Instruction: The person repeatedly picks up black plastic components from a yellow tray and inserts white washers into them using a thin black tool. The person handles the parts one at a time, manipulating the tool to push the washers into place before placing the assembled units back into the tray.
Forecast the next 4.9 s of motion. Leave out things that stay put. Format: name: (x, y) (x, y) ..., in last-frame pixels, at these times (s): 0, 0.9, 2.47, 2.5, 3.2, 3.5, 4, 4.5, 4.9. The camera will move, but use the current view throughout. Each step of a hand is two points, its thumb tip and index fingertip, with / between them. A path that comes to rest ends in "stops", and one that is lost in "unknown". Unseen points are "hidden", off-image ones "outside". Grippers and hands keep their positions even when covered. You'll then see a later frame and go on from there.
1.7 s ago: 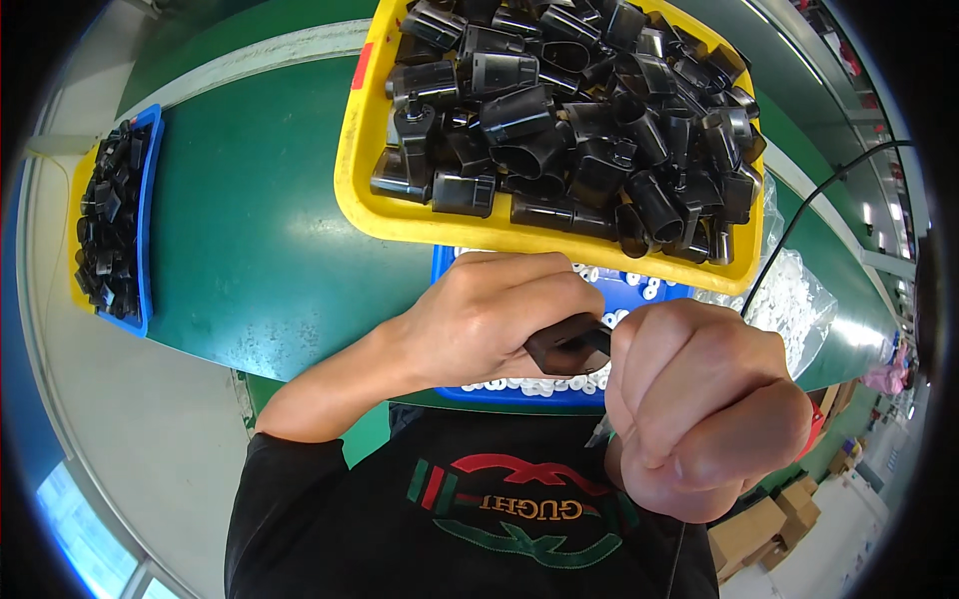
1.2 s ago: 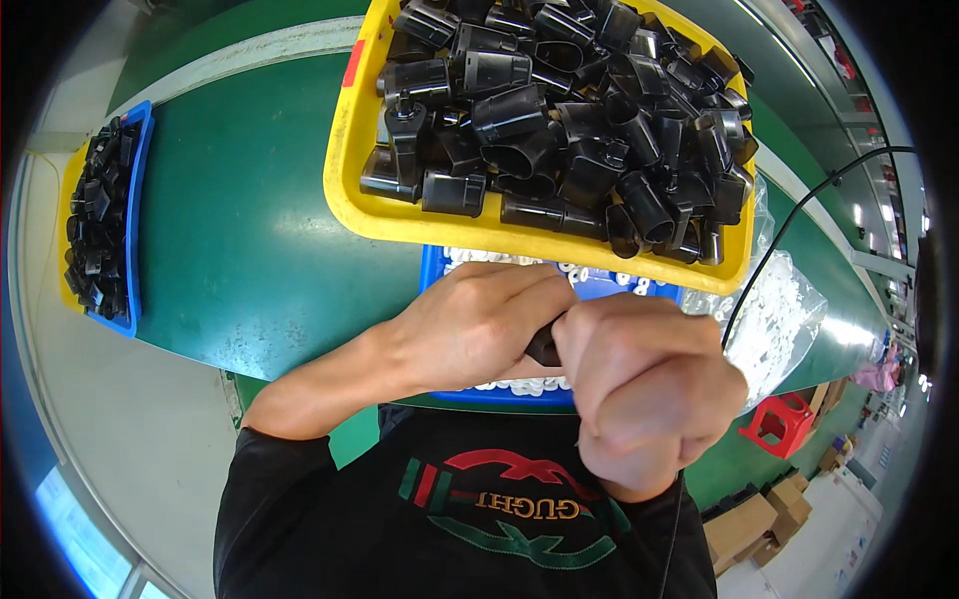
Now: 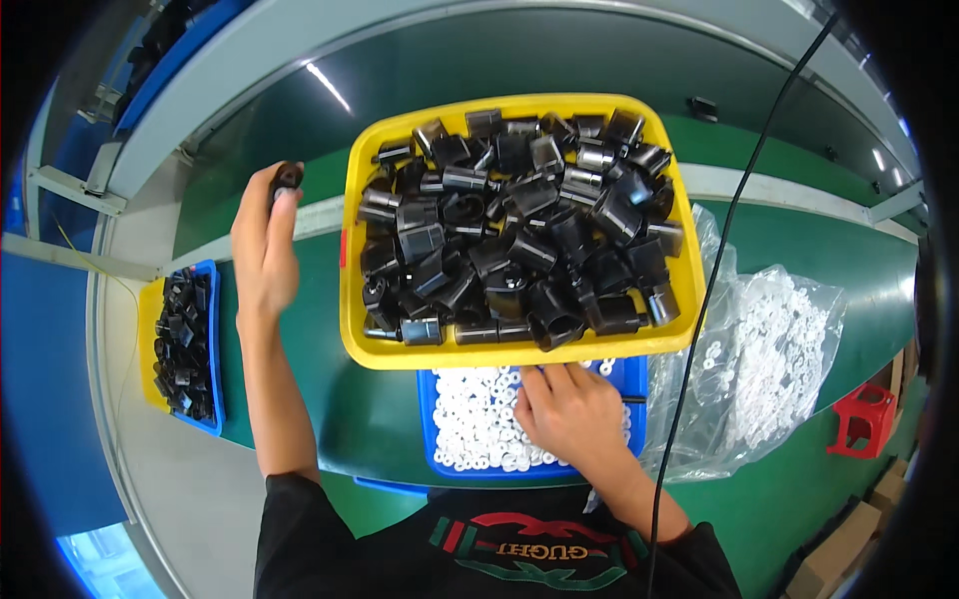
thin black tool: (632, 400) (617, 392) (617, 391) (618, 390) (577, 409) (596, 411) (583, 470) (587, 478) (596, 465)
black plastic component: (286, 180) hidden (386, 116) (386, 116) (386, 116) (386, 116) hidden hidden hidden
black plastic component: hidden (421, 140) (478, 446) (480, 445) (503, 414) (495, 407) (495, 420) (500, 425) (504, 419)
white washer: hidden hidden hidden hidden hidden (551, 385) (519, 428) (519, 423) (492, 419)
left hand: (287, 190)/(294, 169) (425, 138)/(420, 115) (498, 479)/(519, 434) (501, 476)/(519, 436) (499, 444)/(509, 401) (506, 432)/(504, 388) (498, 436)/(508, 399) (515, 447)/(512, 408) (513, 439)/(511, 403)
right hand: (535, 389)/(534, 372) (519, 393)/(530, 389) (530, 403)/(530, 393) (530, 403)/(529, 391) (552, 390)/(547, 382) (559, 394)/(557, 384) (528, 433)/(524, 421) (536, 441)/(523, 417) (548, 433)/(540, 420)

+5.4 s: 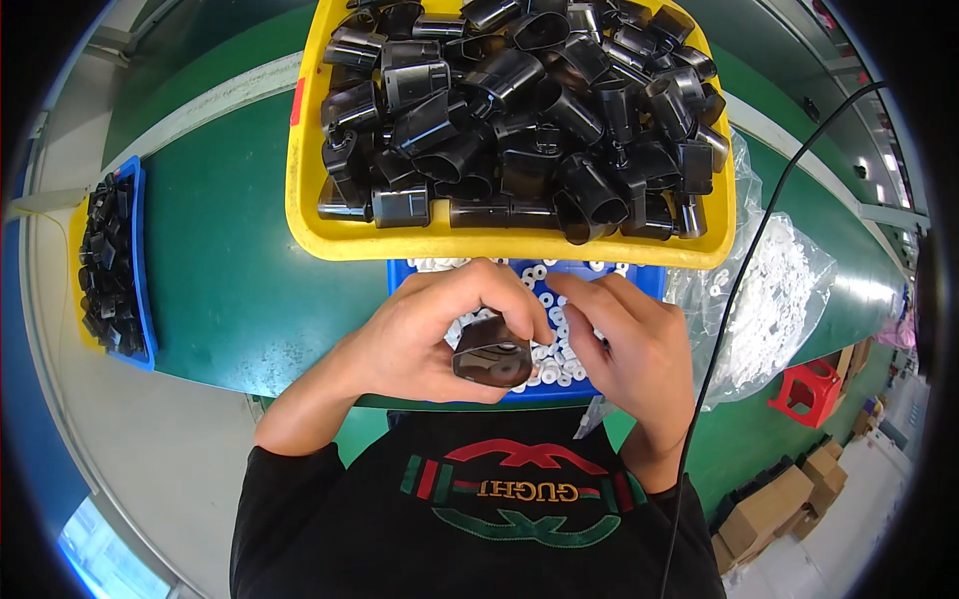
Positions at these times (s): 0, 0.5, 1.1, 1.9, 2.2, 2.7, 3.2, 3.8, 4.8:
thin black tool: (605, 347) (567, 377) hidden hidden hidden hidden (529, 385) (659, 329) (640, 330)
black plastic component: (491, 353) (506, 342) (493, 341) (498, 349) (491, 352) (488, 355) (477, 363) (384, 338) outside
left hand: (516, 374)/(517, 329) (524, 364)/(513, 312) (531, 371)/(524, 307) (546, 377)/(532, 316) (526, 379)/(516, 314) (529, 384)/(515, 316) (513, 365)/(496, 310) (424, 296)/(368, 247) (317, 10)/outside
right hand: (581, 317)/(573, 302) (657, 512)/(696, 522) (536, 406)/(587, 438) (514, 471)/(563, 447) (526, 492)/(573, 472) (520, 470)/(587, 456) (641, 520)/(648, 511) (555, 317)/(557, 295) (547, 303)/(551, 304)

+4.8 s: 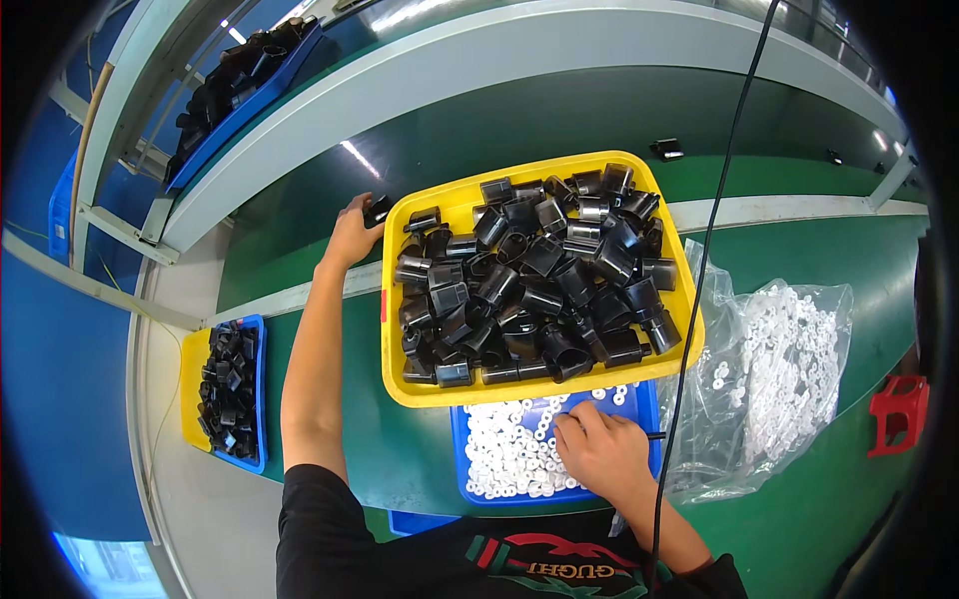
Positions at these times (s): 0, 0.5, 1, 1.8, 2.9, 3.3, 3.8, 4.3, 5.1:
thin black tool: (653, 436) (654, 436) (657, 431) (581, 449) (570, 485) (587, 495) (580, 470) (589, 481) (586, 477)
black plastic component: hidden (409, 278) (411, 294) (453, 408) (512, 450) (542, 461) (550, 438) (550, 454) (546, 448)
left hand: (385, 219)/(369, 193) (393, 288)/(411, 250) (406, 306)/(420, 271) (417, 424)/(472, 364) (515, 483)/(492, 427) (472, 452)/(451, 418) (481, 440)/(459, 427) (478, 436)/(476, 426) (468, 435)/(485, 438)
right hand: (573, 430)/(575, 430) (572, 436)/(570, 428) (573, 435)/(569, 427) (565, 434)/(556, 423) (517, 477)/(510, 438) (543, 477)/(536, 436) (560, 463)/(543, 426) (554, 469)/(541, 430) (547, 463)/(538, 425)

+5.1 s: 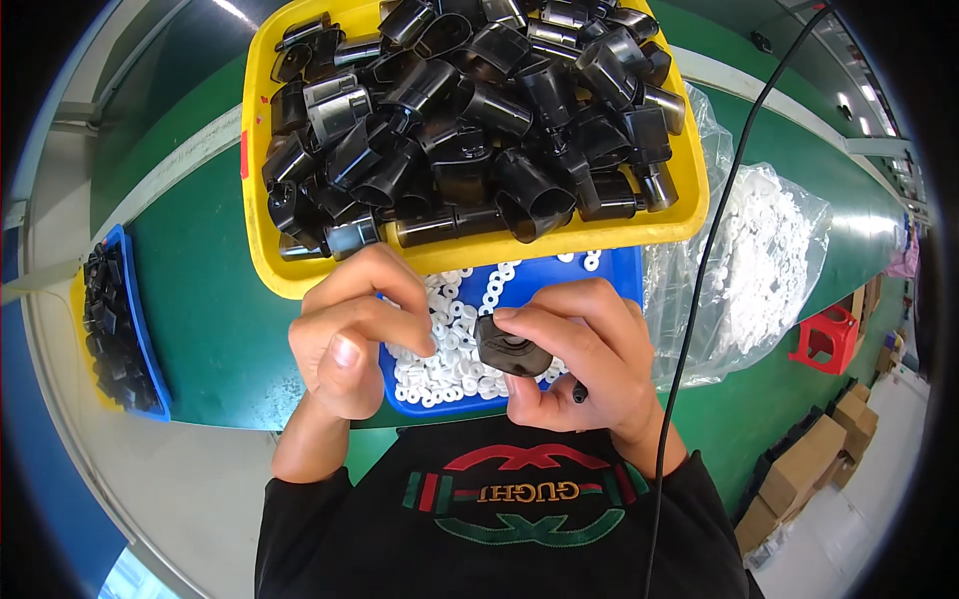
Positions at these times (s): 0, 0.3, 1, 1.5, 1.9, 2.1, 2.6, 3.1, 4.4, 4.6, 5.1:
thin black tool: (580, 391) (591, 404) (473, 367) (454, 371) (486, 395) (496, 403) (650, 306) (649, 301) (607, 333) (623, 410) (586, 385)
black plastic component: (512, 346) (496, 399) (471, 358) (473, 363) (453, 354) (449, 358) (373, 333) (238, 51) hidden hidden hidden
black plastic component: hidden hidden hidden hidden hidden hidden hidden hidden (412, 183) (504, 350) (509, 351)
left hand: (394, 350)/(419, 342) (481, 398)/(495, 302) (495, 368)/(491, 332) (509, 371)/(493, 331) (484, 358)/(468, 327) (481, 362)/(464, 336) (424, 361)/(394, 291) (254, 51)/(231, 44) (422, 223)/(448, 122) (511, 377)/(523, 304) (509, 404)/(502, 279)
right hand: (513, 365)/(504, 316) (510, 417)/(482, 377) (557, 463)/(610, 469) (504, 493)/(535, 466) (466, 455)/(505, 446) (506, 452)/(536, 446) (548, 324)/(546, 310) (545, 318)/(555, 311) (540, 332)/(557, 311) (535, 412)/(581, 374) (502, 391)/(532, 325)

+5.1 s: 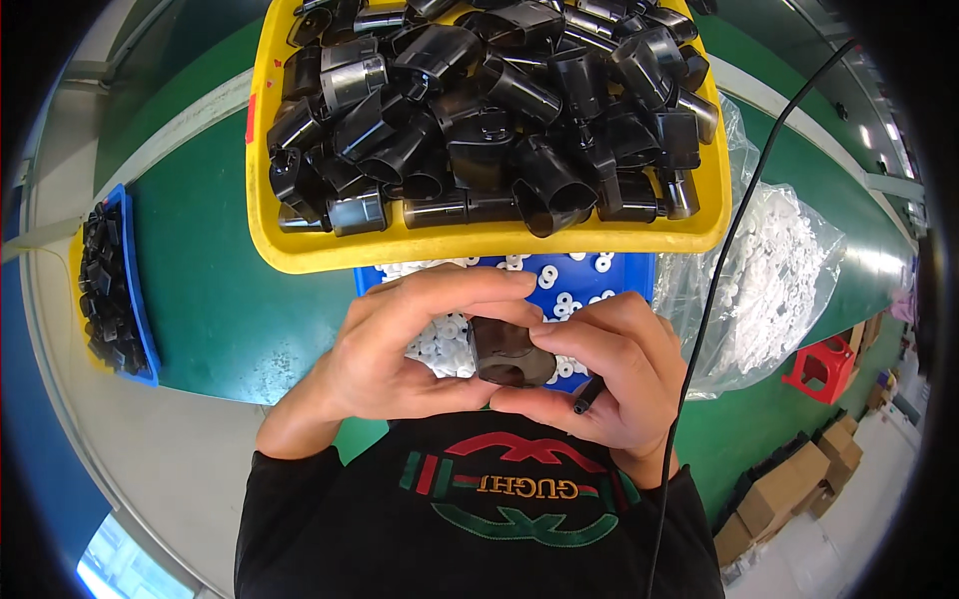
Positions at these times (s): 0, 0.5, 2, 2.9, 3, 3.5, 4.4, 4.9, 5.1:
thin black tool: (589, 395) (603, 422) (484, 381) (536, 455) (639, 452) (655, 313) (635, 304) stops
black plastic component: (512, 352) (496, 363) (485, 377) (421, 353) (406, 364) (315, 343) outside outside outside
left hand: (506, 406)/(513, 274) (500, 374)/(528, 319) (498, 392)/(510, 357) (428, 363)/(446, 347) (408, 366)/(425, 353) (327, 425)/(355, 306) outside outside outside
right hand: (500, 391)/(540, 327) (528, 450)/(552, 359) (520, 498)/(550, 489) (549, 503)/(578, 524) (606, 502)/(635, 503) (548, 316)/(541, 296) (515, 281)/(512, 261) (520, 284)/(515, 257) (522, 286)/(510, 256)

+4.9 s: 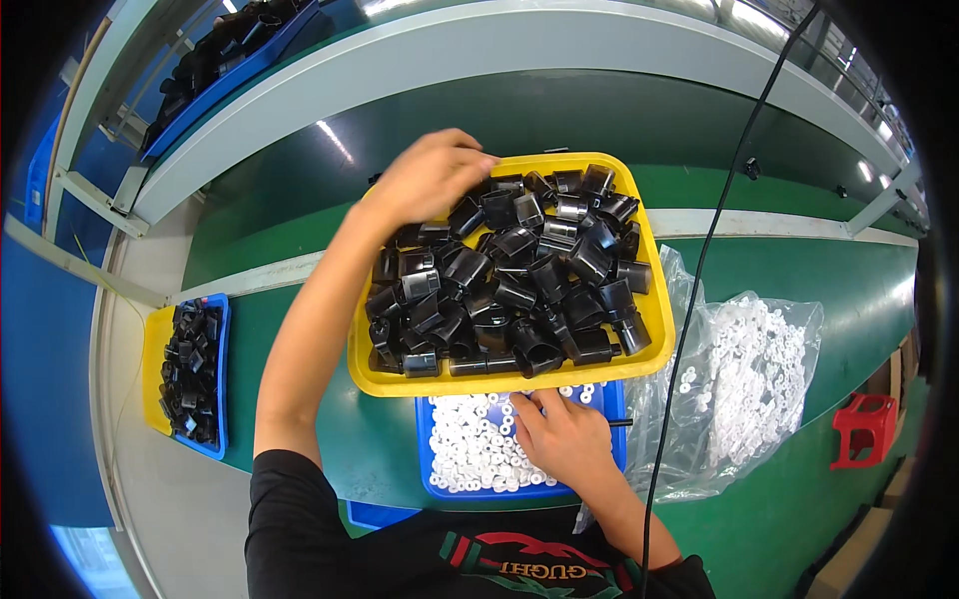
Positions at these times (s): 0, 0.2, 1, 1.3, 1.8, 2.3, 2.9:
thin black tool: (619, 422) (615, 422) (617, 423) (557, 439) (537, 457) (535, 440) (532, 453)
black plastic component: hidden (501, 194) (453, 291) (466, 398) (481, 435) (479, 432) (467, 440)
white washer: hidden hidden hidden (532, 418) (493, 442) (481, 439) (469, 435)
left hand: (486, 169)/(489, 157) (507, 209)/(509, 180) (465, 315)/(464, 276) (469, 422)/(474, 380) (478, 460)/(487, 417) stops
right hand: (529, 418)/(523, 397) (530, 419)/(520, 397) (529, 423)/(526, 414) (533, 425)/(529, 410) (489, 464)/(481, 436) (484, 462)/(479, 415) (493, 460)/(479, 422)

